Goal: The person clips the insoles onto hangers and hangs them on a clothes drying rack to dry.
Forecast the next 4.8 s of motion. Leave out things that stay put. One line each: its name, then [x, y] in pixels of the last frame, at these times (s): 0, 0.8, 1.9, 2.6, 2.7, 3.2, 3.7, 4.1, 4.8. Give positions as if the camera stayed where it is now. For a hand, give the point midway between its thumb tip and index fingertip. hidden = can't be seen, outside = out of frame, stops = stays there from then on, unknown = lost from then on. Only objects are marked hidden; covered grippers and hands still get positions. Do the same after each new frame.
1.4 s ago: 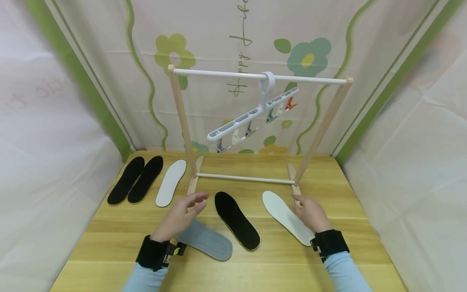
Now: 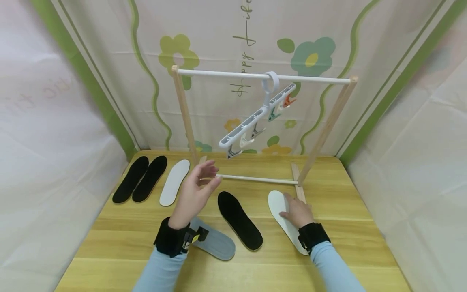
white insole: [286, 221] [287, 202] [274, 193] [267, 192] [265, 191] [241, 183] [231, 180] [228, 179] [222, 175]
left hand: [217, 171] [229, 149] [233, 145] [222, 136] stops
right hand: [284, 205] [289, 196] [278, 189] [270, 188] [267, 186] [242, 176] [230, 172] [226, 170] [222, 165]

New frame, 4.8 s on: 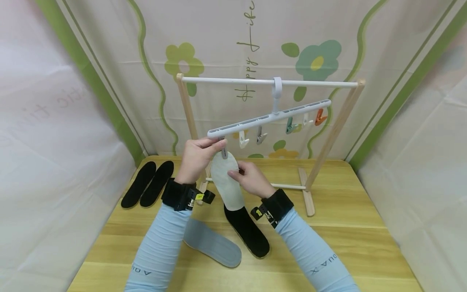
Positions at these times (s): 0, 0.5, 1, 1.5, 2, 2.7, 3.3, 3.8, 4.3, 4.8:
white insole: [227, 181] [225, 180] [224, 168] [222, 164] [221, 161] stops
left hand: [225, 140] [226, 141] [225, 139] [224, 137] [222, 135] [224, 135] [221, 134] [220, 137] [201, 155] [188, 202]
right hand: [227, 171] [226, 170] [228, 165] [227, 161] [231, 157] [245, 164] [263, 167] [276, 172] [288, 191] [302, 210]

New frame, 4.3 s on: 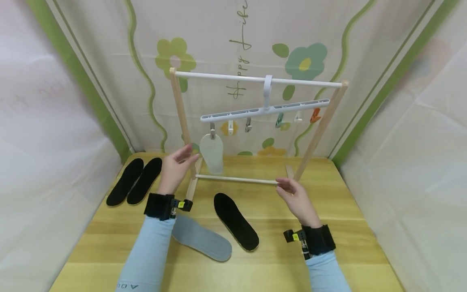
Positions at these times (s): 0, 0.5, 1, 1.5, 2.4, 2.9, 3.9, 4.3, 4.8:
gray insole: [201, 238] [201, 238] [201, 238] [200, 237] [200, 237] [202, 236] [217, 197] [225, 180] [227, 167]
left hand: [193, 150] [179, 198] [165, 217] [169, 224] [169, 228] [171, 223] [201, 180] [213, 161] [220, 150]
right hand: [277, 185] [291, 203] [293, 210] [289, 213] [277, 214] [273, 216] [268, 183] [258, 156] [244, 133]

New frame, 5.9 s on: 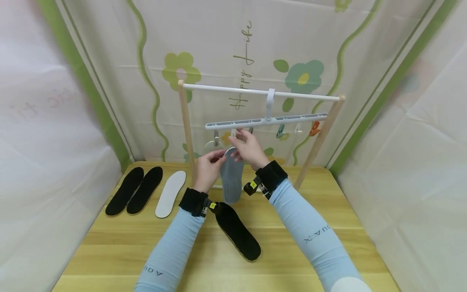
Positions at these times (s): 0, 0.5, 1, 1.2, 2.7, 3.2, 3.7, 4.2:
gray insole: [232, 174] [228, 172] [227, 172] [227, 173] [234, 169] [235, 165] [237, 161] [237, 161]

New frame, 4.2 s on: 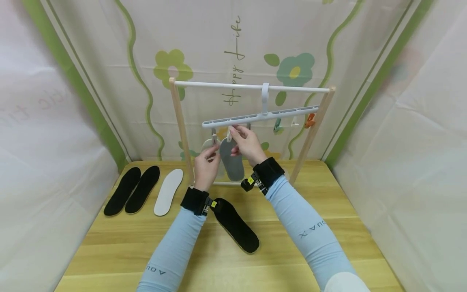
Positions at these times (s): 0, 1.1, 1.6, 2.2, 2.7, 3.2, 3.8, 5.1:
left hand: [218, 149] [200, 175] [194, 196] [191, 207] [194, 212] [196, 215] [200, 218] [217, 204]
right hand: [230, 126] [249, 142] [260, 168] [271, 191] [272, 205] [270, 213] [270, 220] [283, 172]

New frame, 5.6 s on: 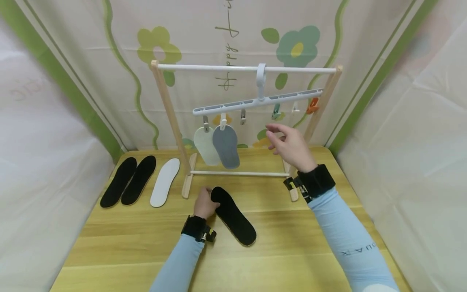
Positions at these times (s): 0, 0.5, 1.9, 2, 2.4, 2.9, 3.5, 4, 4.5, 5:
black insole: [233, 216] [237, 206] [236, 160] [236, 160] [235, 162] [236, 162] [237, 161] [240, 161] [243, 158] [244, 156]
left hand: [214, 197] [222, 184] [231, 139] [231, 139] [231, 140] [231, 141] [232, 141] [234, 142] [235, 138] [235, 136]
right hand: [266, 130] [255, 116] [241, 115] stops

